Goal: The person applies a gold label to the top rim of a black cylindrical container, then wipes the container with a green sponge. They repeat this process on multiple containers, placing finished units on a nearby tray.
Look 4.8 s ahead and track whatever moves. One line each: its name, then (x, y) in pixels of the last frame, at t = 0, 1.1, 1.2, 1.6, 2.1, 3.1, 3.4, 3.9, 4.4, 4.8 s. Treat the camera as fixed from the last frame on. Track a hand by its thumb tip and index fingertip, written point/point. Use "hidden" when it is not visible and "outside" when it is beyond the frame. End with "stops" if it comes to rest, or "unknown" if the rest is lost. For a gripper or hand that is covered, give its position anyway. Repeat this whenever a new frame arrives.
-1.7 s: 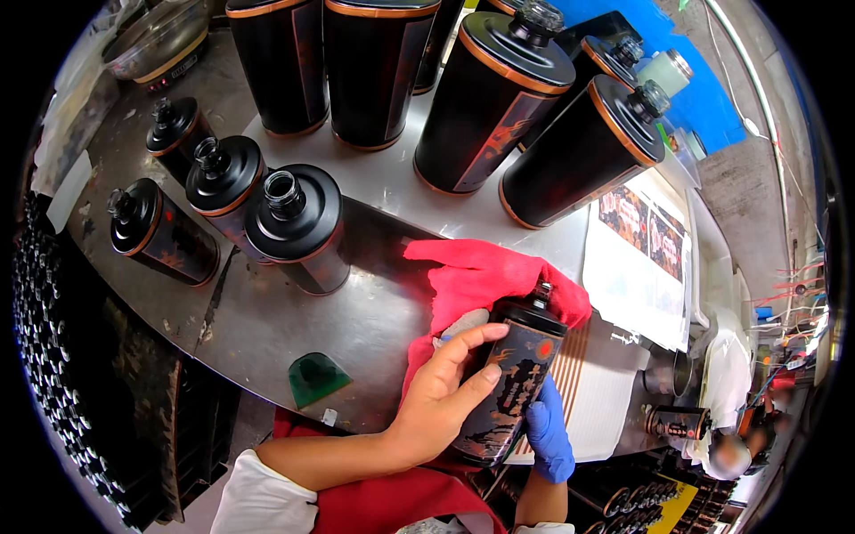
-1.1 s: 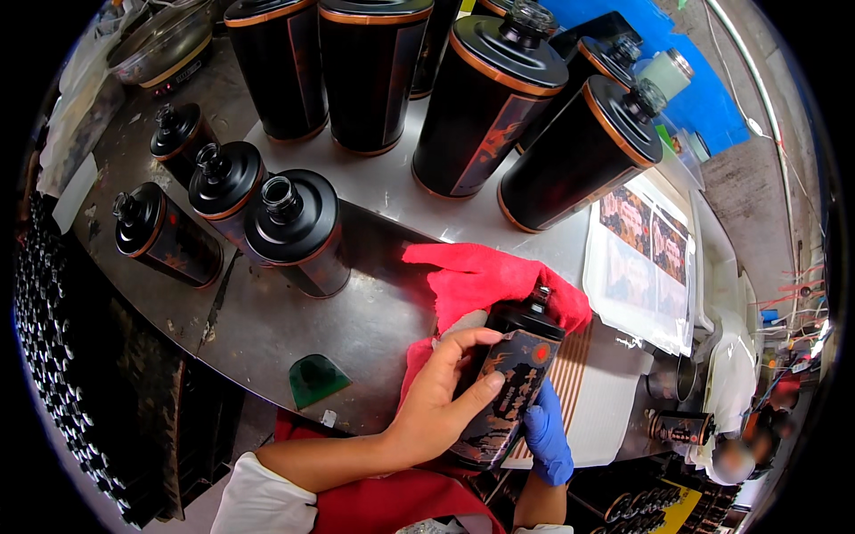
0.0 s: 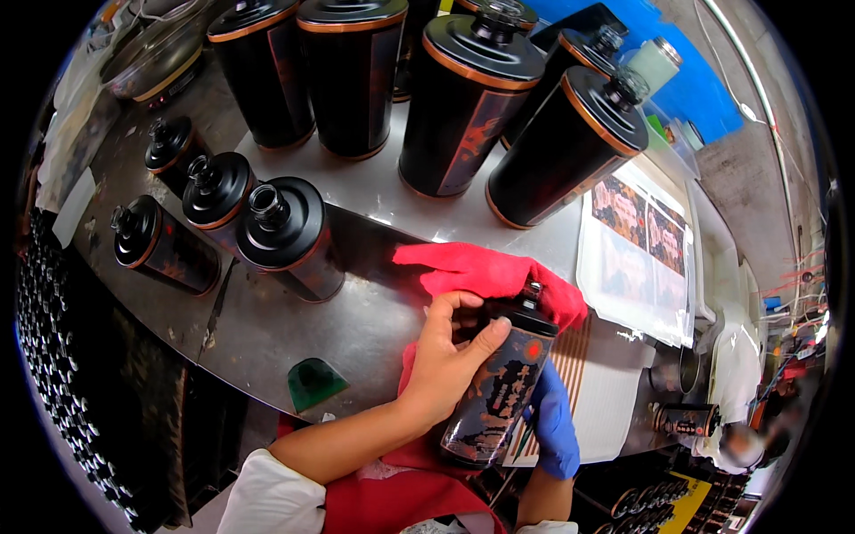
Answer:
green rounded squeegee: (314, 383) (314, 383) (314, 383) (314, 383) (327, 383) (488, 360) (453, 347) (450, 382) (465, 422) (422, 389)
green rounded squeegee: hidden (475, 493) (482, 488) (510, 469) (550, 437) (544, 387) (536, 379) (526, 408) (515, 423) (514, 398)
left hand: (498, 318)/(480, 306) (475, 405)/(464, 332) (467, 416)/(451, 336) (473, 433)/(482, 355) (346, 393)/(328, 342) (506, 345)/(493, 325) (459, 322)/(453, 311) (460, 367)/(445, 346) (470, 407)/(461, 387) (421, 374)/(408, 355)
right hand: (530, 381)/(521, 346) (470, 460)/(532, 381) (462, 471)/(546, 396) (472, 490)/(500, 441) (536, 446)/(551, 416) (550, 372)/(574, 345) (544, 364)/(545, 342) (531, 397)/(552, 374) (521, 410)/(545, 389) (522, 389)/(532, 371)

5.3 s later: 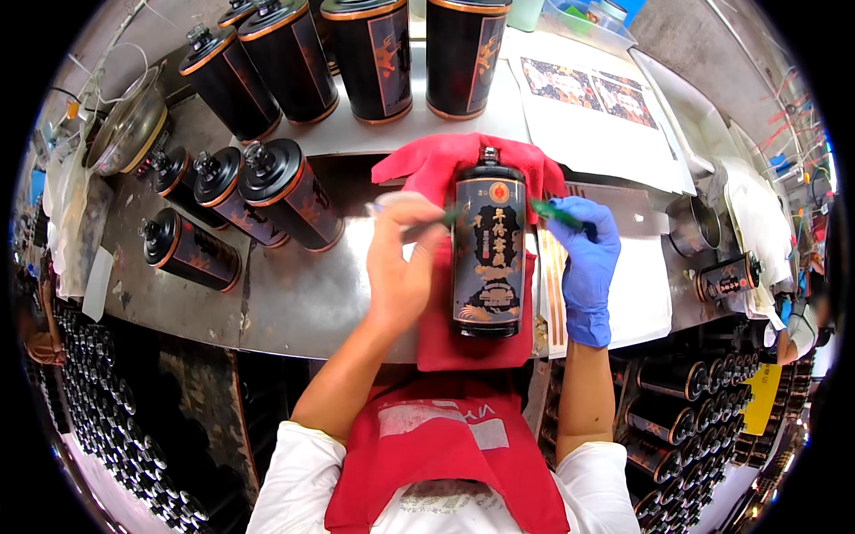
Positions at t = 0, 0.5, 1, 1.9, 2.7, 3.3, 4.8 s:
black labeled bottle: (489, 248) (489, 248) (489, 248) (489, 248) (489, 248) (485, 249) (477, 229)
green rounded squeegee: (444, 216) (469, 277) (472, 203) hidden (326, 303) (309, 310) (309, 310)
green rounded squeegee: (558, 216) (533, 274) (504, 198) (489, 170) (489, 372) (600, 373) (687, 321)
gold label strip: (595, 251) (595, 251) (595, 251) (595, 251) (595, 251) (595, 251) (609, 301)
left hand: (442, 232)/(432, 216) (458, 285)/(460, 267) (469, 246)/(482, 232) (455, 286)/(459, 266) (321, 304)/(314, 280) (471, 332)/(444, 251) (561, 312)/(572, 308)
right hand: (550, 224)/(566, 211) (538, 283)/(537, 256) (528, 220)/(521, 202) (491, 174)/(493, 157) (509, 399)/(494, 377) (607, 345)/(624, 350) (632, 300)/(636, 283)

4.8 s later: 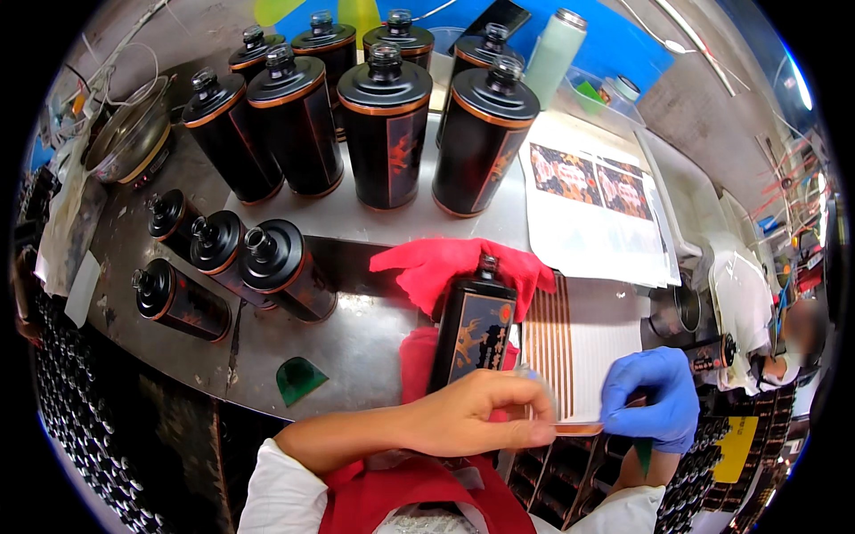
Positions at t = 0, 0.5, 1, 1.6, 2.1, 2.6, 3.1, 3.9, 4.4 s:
black labeled bottle: (473, 342) (473, 342) (473, 342) (473, 342) (467, 343) (476, 348) (459, 352) (469, 349) (460, 351)
green rounded squeegee: (643, 447) (621, 368) (616, 360) (613, 358) (606, 358) (596, 347) (588, 345) (570, 353) (562, 356)
gold label strip: (578, 430) (523, 322) (530, 311) (527, 313) (525, 314) (508, 302) (483, 298) stops
left hand: (536, 432)/(547, 423) (450, 306)/(448, 302) (455, 289)/(452, 286) (457, 285)/(448, 284) (456, 285)/(442, 289) (442, 283)/(427, 285) (448, 438)/(435, 366) (471, 457)/(449, 378) (455, 461)/(433, 370)
right hand: (599, 426)/(605, 413) (594, 327)/(596, 327) (595, 314)/(598, 318) (591, 315)/(593, 319) (584, 314)/(587, 319) (571, 309)/(573, 312) (560, 304)/(557, 310) (528, 304)/(525, 312) (523, 302)/(520, 307)

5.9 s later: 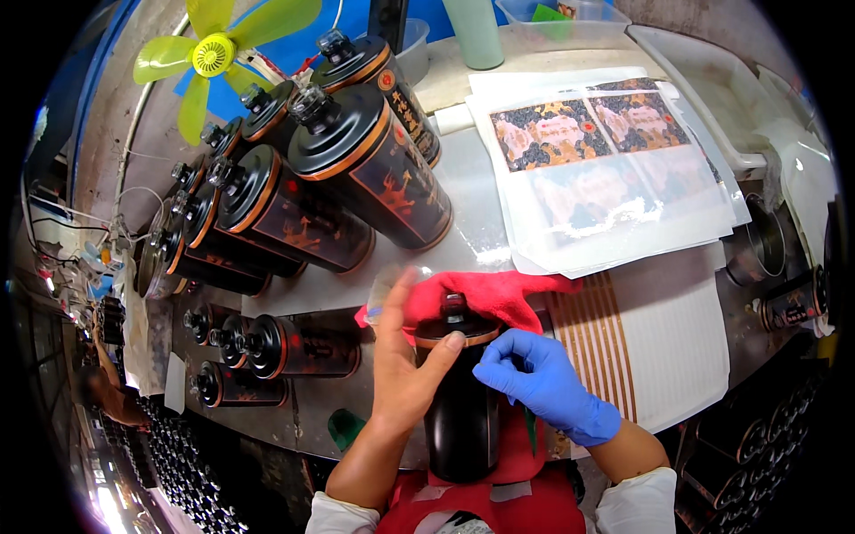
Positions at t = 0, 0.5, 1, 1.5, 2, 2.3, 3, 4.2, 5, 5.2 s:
green rounded squeegee: (532, 427) (575, 361) (495, 345) (505, 344) (527, 342) (522, 344) (563, 373) (630, 473) outside outside
gold label strip: (461, 340) (454, 343) (447, 332) (447, 336) (454, 335) (457, 331) (461, 328) (460, 329) (455, 320) (455, 320)
gold label strip: (623, 344) (623, 344) (623, 344) (623, 344) (623, 344) (623, 344) (623, 344) (630, 359) outside (519, 525)
left hand: (459, 335)/(412, 272) (508, 445)/(435, 346) (503, 469)/(459, 408) (496, 476)/(480, 432) (492, 477)/(465, 431) (482, 471)/(451, 417) (478, 481)/(415, 399) (475, 491)/(424, 393) outside/(513, 519) (460, 527)/(463, 521)
right hand: (476, 370)/(482, 367) (588, 320)/(571, 320) (495, 339)/(504, 297) (507, 342)/(514, 302) (524, 334)/(532, 299) (519, 330)/(525, 300) (576, 349)/(574, 332) (636, 442)/(649, 426) outside (574, 527)/(582, 520)

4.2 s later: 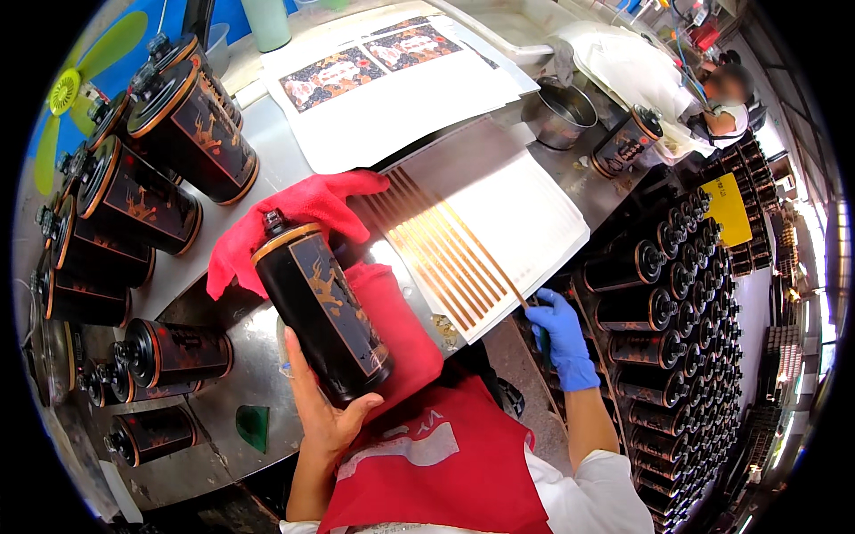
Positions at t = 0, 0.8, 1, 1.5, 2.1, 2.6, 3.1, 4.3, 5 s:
green rounded squeegee: (544, 342) (536, 437) (558, 388) (540, 317) (537, 308) (531, 311) (526, 314) (456, 389) (470, 320)
gold label strip: (478, 244) (421, 465) (418, 428) (410, 358) (405, 355) (406, 351) (425, 339) (362, 380) (354, 378)
left hand: (390, 405)/(289, 329) (427, 437)/(433, 396) (396, 443)/(398, 439) (359, 394)/(350, 400) (348, 390)/(312, 372) (361, 391)/(308, 361) (399, 376)/(354, 318) (396, 385)/(338, 327) (365, 393)/(290, 330)
right hand: (529, 310)/(534, 296) (475, 426)/(469, 412) (504, 375)/(506, 363) (500, 291)/(504, 293) (499, 283)/(503, 286) (485, 287)/(489, 290) (479, 292)/(487, 295) (396, 374)/(401, 368) (450, 265)/(435, 281)

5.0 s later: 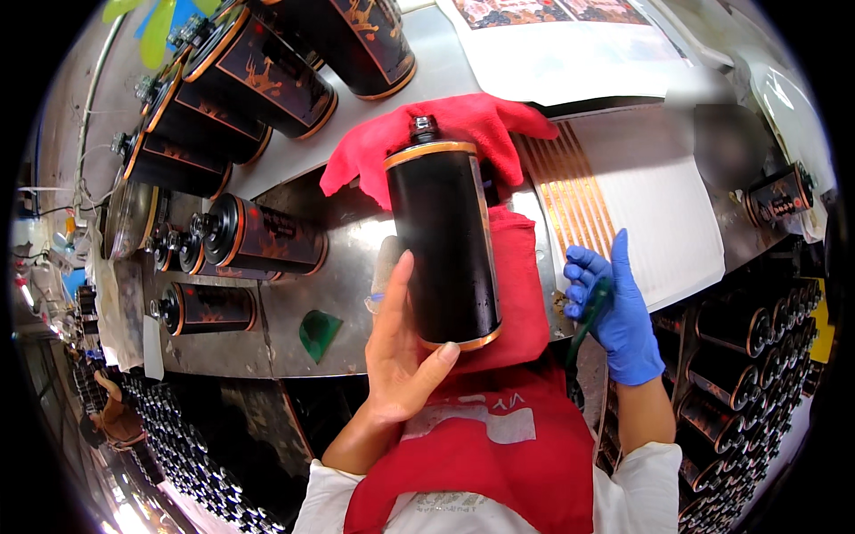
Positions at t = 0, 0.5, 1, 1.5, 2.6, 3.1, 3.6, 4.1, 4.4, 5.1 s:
green rounded squeegee: (590, 314) (504, 357) (512, 359) (491, 364) (499, 363) (524, 350) (538, 348) (535, 372) (520, 375) (513, 371)
gold label strip: (470, 343) (450, 345) (452, 346) (474, 330) (451, 345) (450, 340) (444, 343) (459, 339) (458, 341) (469, 341)
left hand: (459, 352)/(402, 254) (462, 342)/(432, 261) (458, 332)/(416, 254) (466, 347)/(430, 264) (461, 345)/(407, 272) (446, 348)/(365, 280) (488, 360)/(512, 343) (456, 335)/(453, 286) (455, 354)/(444, 290) (454, 334)/(424, 244)
right hand: (593, 246)/(571, 256) (508, 354)/(517, 318) (511, 355)/(522, 321) (500, 363)/(511, 327) (508, 355)/(518, 321) (526, 341)/(537, 311) (537, 325)/(539, 301) (513, 327)/(514, 324) (498, 334)/(500, 322) (491, 328)/(502, 314)

